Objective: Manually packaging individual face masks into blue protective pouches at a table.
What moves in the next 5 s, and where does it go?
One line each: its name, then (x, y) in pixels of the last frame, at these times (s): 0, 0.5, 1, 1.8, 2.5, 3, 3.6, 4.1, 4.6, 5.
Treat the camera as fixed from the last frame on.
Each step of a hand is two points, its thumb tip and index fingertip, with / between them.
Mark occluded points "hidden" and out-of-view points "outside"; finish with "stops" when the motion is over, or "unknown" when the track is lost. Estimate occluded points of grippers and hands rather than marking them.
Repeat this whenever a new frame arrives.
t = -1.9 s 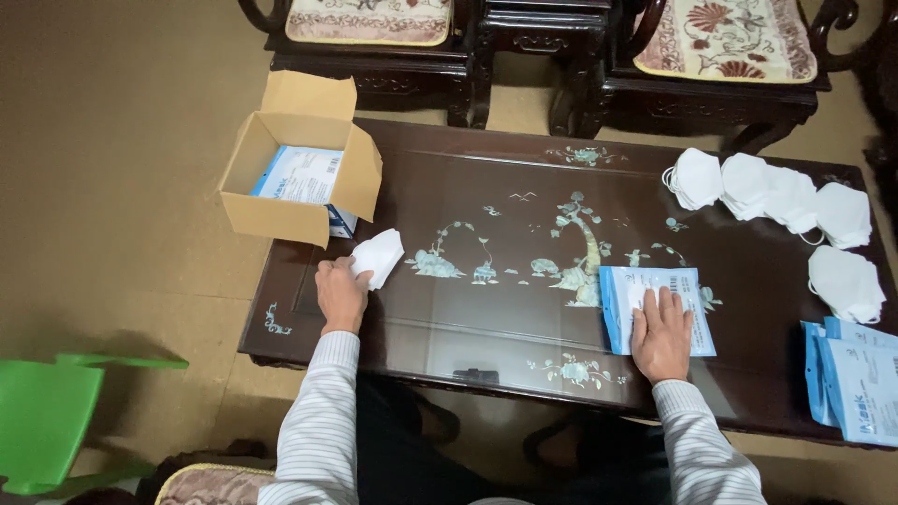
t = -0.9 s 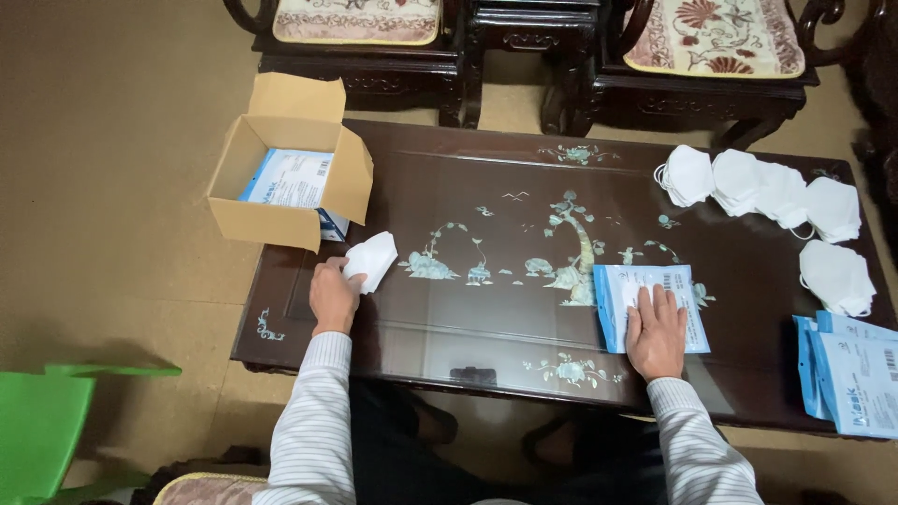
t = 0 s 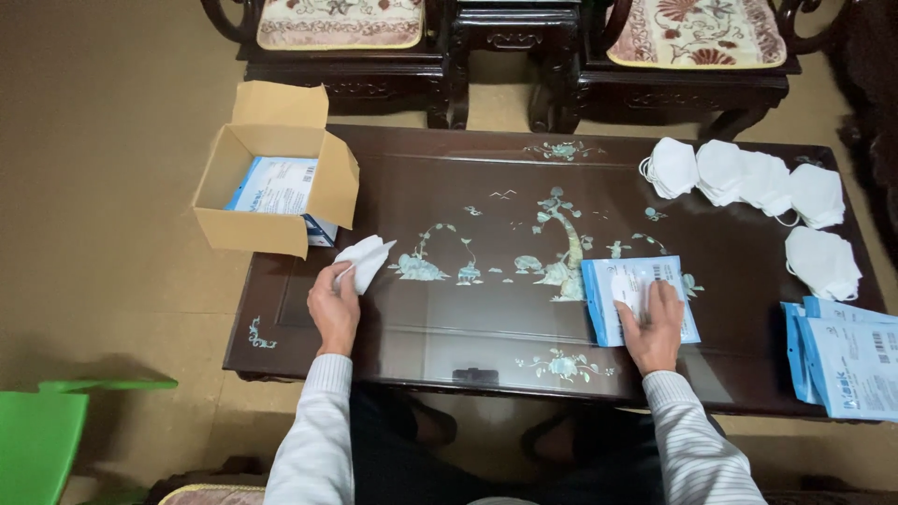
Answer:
blue mask pouch: (640, 300) (640, 300) (640, 300) (640, 300) (641, 298) (579, 302) (551, 306) stops
white folded face mask: (365, 262) (505, 290) (507, 283) (499, 298) (503, 298) (525, 311) (507, 302) hidden hidden hidden
left hand: (352, 271)/(346, 265) (493, 275)/(493, 283) (506, 298)/(503, 301) (475, 281)/(496, 282) (507, 291)/(500, 291) (530, 308)/(524, 308) (505, 278)/(516, 294) (545, 306)/(531, 303) (536, 304)/(526, 305) (531, 306)/(524, 310)
right hand: (622, 302)/(654, 280) (516, 289)/(517, 295) (514, 295)/(514, 302) (522, 300)/(528, 294) (602, 305)/(611, 299) (561, 305)/(564, 305) (549, 304)/(562, 278) (548, 309)/(559, 278) (543, 312)/(552, 282) (537, 313)/(546, 284)

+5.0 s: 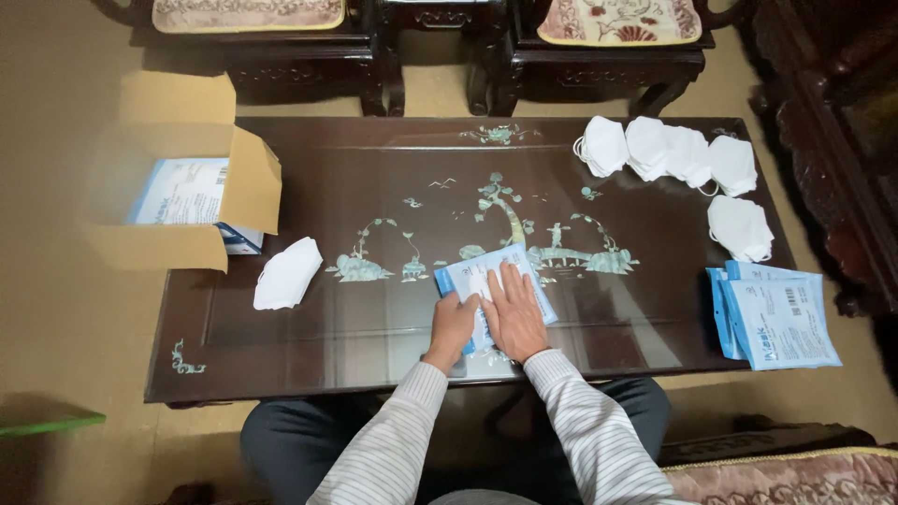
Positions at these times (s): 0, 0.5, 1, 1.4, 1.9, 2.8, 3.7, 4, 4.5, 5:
blue mask pouch: (494, 297) (535, 284) (589, 279) (584, 279) stops
white folded face mask: (288, 274) (288, 274) (288, 274) (292, 271) (385, 265) (459, 273) (461, 304) (446, 298) stops
left hand: (475, 295)/(470, 299) (439, 292)/(434, 291) (305, 281)/(298, 274) (291, 292)/(259, 280) (370, 279)/(363, 281) (449, 277)/(441, 278) (452, 300)/(453, 294) (398, 272)/(434, 269) (449, 286)/(443, 283) (450, 288)/(446, 285)
right hand: (482, 302)/(489, 271) (518, 290)/(527, 262) (574, 282)/(583, 259) (572, 282)/(583, 259) (569, 281)/(581, 258) (466, 282)/(469, 285) (482, 278)/(465, 284) (465, 294)/(471, 282) (552, 275)/(563, 260) (548, 282)/(555, 284)

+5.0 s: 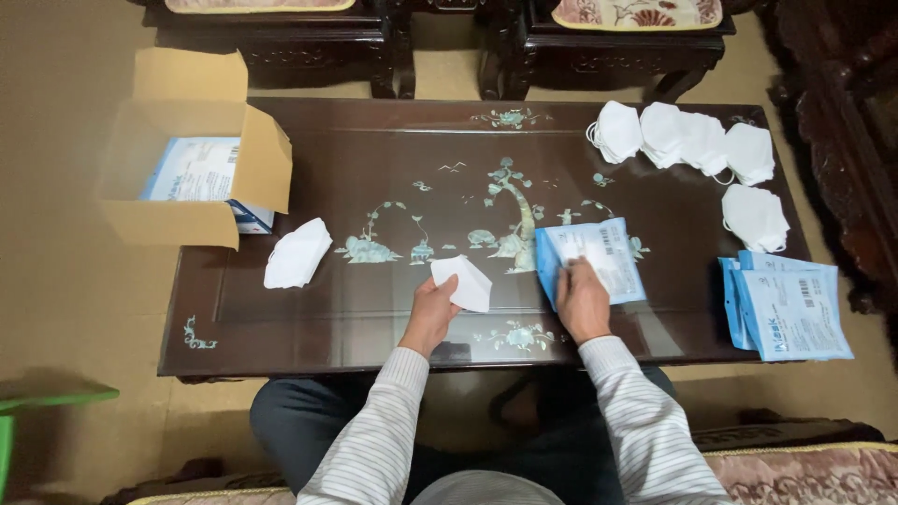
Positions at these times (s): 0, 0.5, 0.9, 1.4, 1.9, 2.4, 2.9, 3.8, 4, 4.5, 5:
blue mask pouch: (591, 264) (508, 272) (499, 276) (500, 274) (499, 273) (498, 275) (597, 262) stops
white folded face mask: (297, 254) (297, 254) (297, 254) (297, 254) (297, 254) (297, 254) (297, 254) (301, 251) (302, 249) (364, 239) (460, 260)
left hand: (460, 272)/(455, 270) (467, 276)/(462, 272) (463, 257)/(461, 264) (497, 272)/(481, 273) (493, 267)/(479, 271) (441, 263)/(423, 262) (430, 275)/(427, 266) (301, 272)/(270, 265) (301, 271)/(272, 261) (349, 257)/(347, 256) (442, 270)/(441, 270)
right hand: (558, 269)/(564, 271) (486, 286)/(492, 283) (499, 279)/(512, 249) (497, 281)/(505, 249) (492, 283)/(499, 252) (484, 283)/(495, 252) (584, 266)/(597, 243) (593, 267)/(603, 245) (592, 266)/(602, 247) (589, 265)/(604, 245) (487, 258)/(490, 248)

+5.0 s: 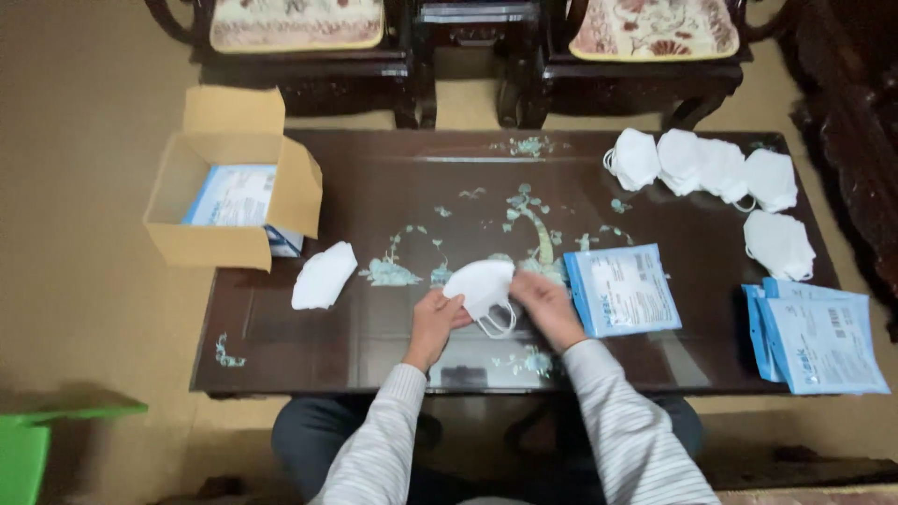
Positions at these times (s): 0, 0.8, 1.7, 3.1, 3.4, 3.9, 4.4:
blue mask pouch: (622, 290) (622, 290) (622, 290) (507, 297) stops
white folded face mask: (480, 285) (475, 279) (469, 300) (463, 302) hidden hidden hidden
left hand: (463, 294)/(461, 294) (470, 301)/(472, 298) (469, 291)/(465, 293) (461, 288)/(473, 294) (490, 282)/(484, 289) (502, 293)/(487, 291) (502, 290)/(492, 291)
right hand: (506, 283)/(510, 274) (486, 303)/(484, 299) (565, 280)/(567, 272) (497, 300)/(508, 289) (508, 303)/(522, 272) (505, 307)/(514, 274) (502, 306)/(508, 276)

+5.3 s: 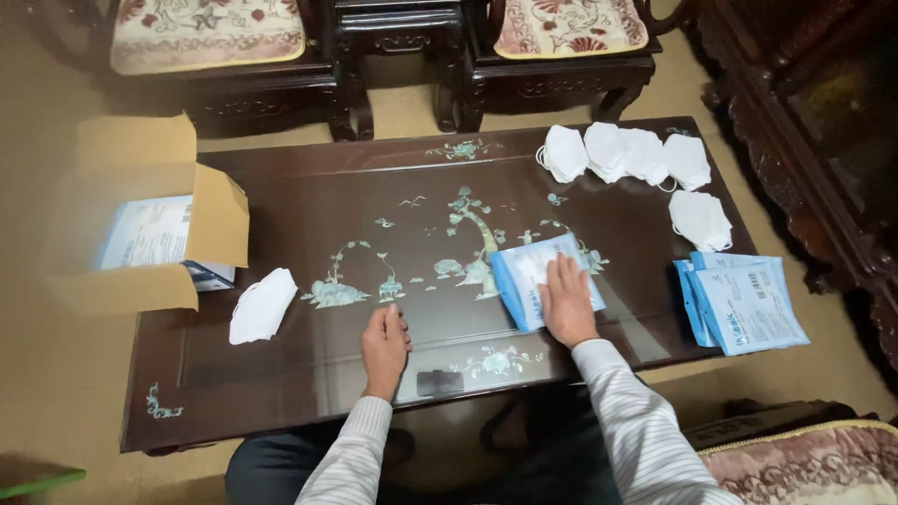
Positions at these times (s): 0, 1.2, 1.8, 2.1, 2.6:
white folded face mask: (262, 306) (268, 301) (270, 300) (413, 307) (433, 302)
left hand: (392, 309)/(402, 316) (270, 324)/(237, 315) (264, 316)/(255, 317) (396, 320)/(393, 314) (417, 313)/(417, 316)
right hand: (540, 285)/(550, 259) (548, 285)/(556, 260) (545, 284)/(556, 260) (544, 285)/(556, 261) (466, 297)/(468, 275)

